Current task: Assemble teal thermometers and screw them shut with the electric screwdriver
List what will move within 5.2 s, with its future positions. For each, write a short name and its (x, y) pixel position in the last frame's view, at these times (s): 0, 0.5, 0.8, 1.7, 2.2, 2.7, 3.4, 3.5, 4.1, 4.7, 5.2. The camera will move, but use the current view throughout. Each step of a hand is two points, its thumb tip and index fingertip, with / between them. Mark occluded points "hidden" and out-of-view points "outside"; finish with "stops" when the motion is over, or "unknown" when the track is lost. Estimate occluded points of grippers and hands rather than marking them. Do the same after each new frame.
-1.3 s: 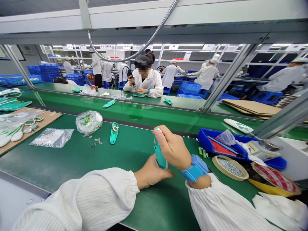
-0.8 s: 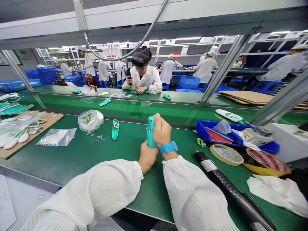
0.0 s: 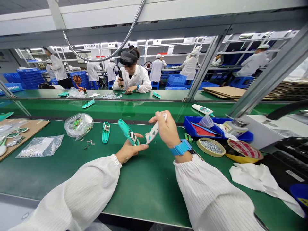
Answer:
teal thermometer body with circuit board: (128, 133) (127, 134) (124, 135) (158, 181) (159, 181) (161, 182) stops
white thermometer front cover: (155, 130) (133, 138) stops
beige-handled pick tool: hidden hidden hidden hidden (204, 162) (205, 165) (206, 173) (204, 172) (200, 171) (197, 171) (203, 173)
left hand: (148, 146)/(143, 139) (144, 151)/(140, 144) (148, 146)/(144, 143) (160, 191)/(160, 174) (163, 192)/(160, 170) (163, 192)/(165, 173) stops
right hand: (154, 113)/(155, 118) (143, 134)/(150, 138) (142, 145)/(140, 152) (210, 168)/(208, 163) (205, 163)/(210, 165) unknown

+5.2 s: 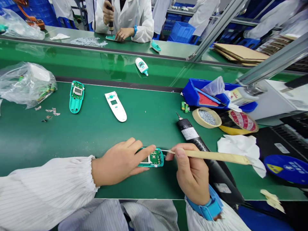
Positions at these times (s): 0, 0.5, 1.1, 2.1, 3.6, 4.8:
beige-handled pick tool: (210, 155) (204, 155) (203, 154) (196, 147) (200, 153) (204, 166)
left hand: (148, 170)/(153, 148) (147, 169)/(154, 146) (147, 169)/(154, 149) (147, 168)/(153, 147) (148, 166)/(148, 148) (149, 167)/(148, 146)
right hand: (178, 149)/(170, 154) (172, 149)/(166, 154) (171, 149)/(165, 154) (167, 145)/(164, 151) (171, 149)/(164, 156) (171, 161)/(167, 168)

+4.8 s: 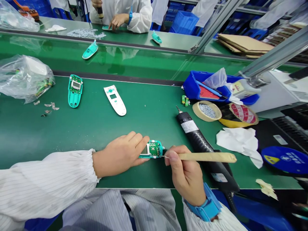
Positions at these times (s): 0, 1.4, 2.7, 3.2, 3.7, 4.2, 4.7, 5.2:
beige-handled pick tool: (202, 157) (196, 162) (199, 142) (198, 142) (197, 141) (211, 142) (200, 144) (195, 143)
right hand: (170, 153)/(166, 160) (162, 155)/(159, 161) (171, 139)/(166, 146) (169, 138)/(165, 145) (166, 138)/(165, 143) (181, 138)/(174, 145) (169, 139)/(165, 145) (167, 140)/(165, 144)

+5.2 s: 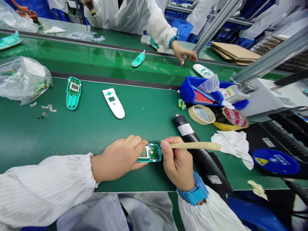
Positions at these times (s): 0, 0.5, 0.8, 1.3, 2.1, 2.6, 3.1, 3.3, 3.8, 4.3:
teal thermometer body with circuit board: (147, 153) (146, 153) (146, 153) (146, 153) (136, 144) (136, 141) (132, 146) (135, 151) (137, 157) (213, 198)
white thermometer front cover: (114, 103) (114, 103) (114, 103) (114, 103) (114, 103) (114, 103) (114, 103) (114, 103) (126, 99) outside
beige-handled pick tool: (192, 146) (188, 146) (188, 147) (184, 145) (168, 139) (166, 138) stops
left hand: (147, 163)/(146, 144) (147, 163)/(145, 146) (147, 164)/(144, 147) (146, 163)/(143, 146) (146, 144)/(149, 141) (146, 144)/(145, 137) (143, 152)/(142, 139) (143, 167)/(142, 148) (140, 179)/(138, 159) outside/(227, 200)
right hand: (165, 143)/(163, 146) (161, 144)/(156, 150) (159, 144)/(156, 151) (156, 142)/(154, 148) (174, 132)/(167, 125) unknown

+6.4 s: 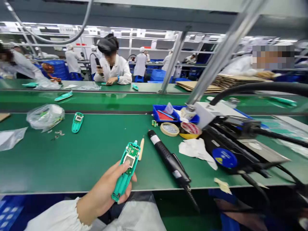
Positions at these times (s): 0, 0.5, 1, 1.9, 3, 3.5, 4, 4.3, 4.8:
teal thermometer body with circuit board: (126, 169) (118, 167) (124, 158) (119, 159) (118, 167) (126, 175) (138, 182) (137, 181) (128, 171)
white thermometer front cover: hidden hidden (155, 172) (125, 162) (123, 169) (132, 178) (144, 187) (140, 190) (133, 174)
small scrap of masking tape: hidden hidden (166, 157) (127, 152) (200, 152) (218, 184) hidden hidden hidden
left hand: (130, 161)/(133, 175) (113, 154)/(127, 172) (118, 164)/(124, 155) (121, 170)/(119, 149) (119, 175)/(123, 160) (126, 181)/(129, 167) (136, 197)/(138, 169) (133, 202)/(137, 177) (131, 183)/(136, 165)

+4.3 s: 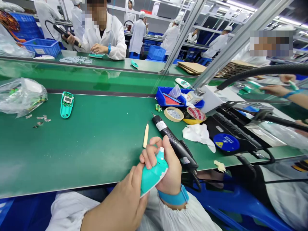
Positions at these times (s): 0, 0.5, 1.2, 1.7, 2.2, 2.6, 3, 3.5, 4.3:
teal thermometer body with circuit board: (152, 175) (141, 164) (134, 153) (135, 154) (135, 155) (130, 159) (125, 159) (127, 147) (124, 132)
white thermometer front cover: (155, 184) (146, 167) (137, 159) (136, 163) (137, 164) (127, 161) (121, 158) (124, 145) (121, 134)
left hand: (148, 196)/(147, 166) (149, 180)/(149, 157) (142, 166)/(141, 146) (140, 168)/(138, 142) (141, 168)/(140, 144) (131, 151)/(136, 154) (133, 146)/(133, 149) (140, 134)/(141, 135) (134, 133)/(127, 122)
right hand: (165, 135)/(153, 146) (161, 128)/(143, 130) (137, 140)/(135, 129) (136, 140)/(134, 132) (137, 143)/(134, 135) (145, 135)/(133, 129) (140, 128)/(131, 128) (142, 126)/(137, 127) (134, 132)/(131, 126)

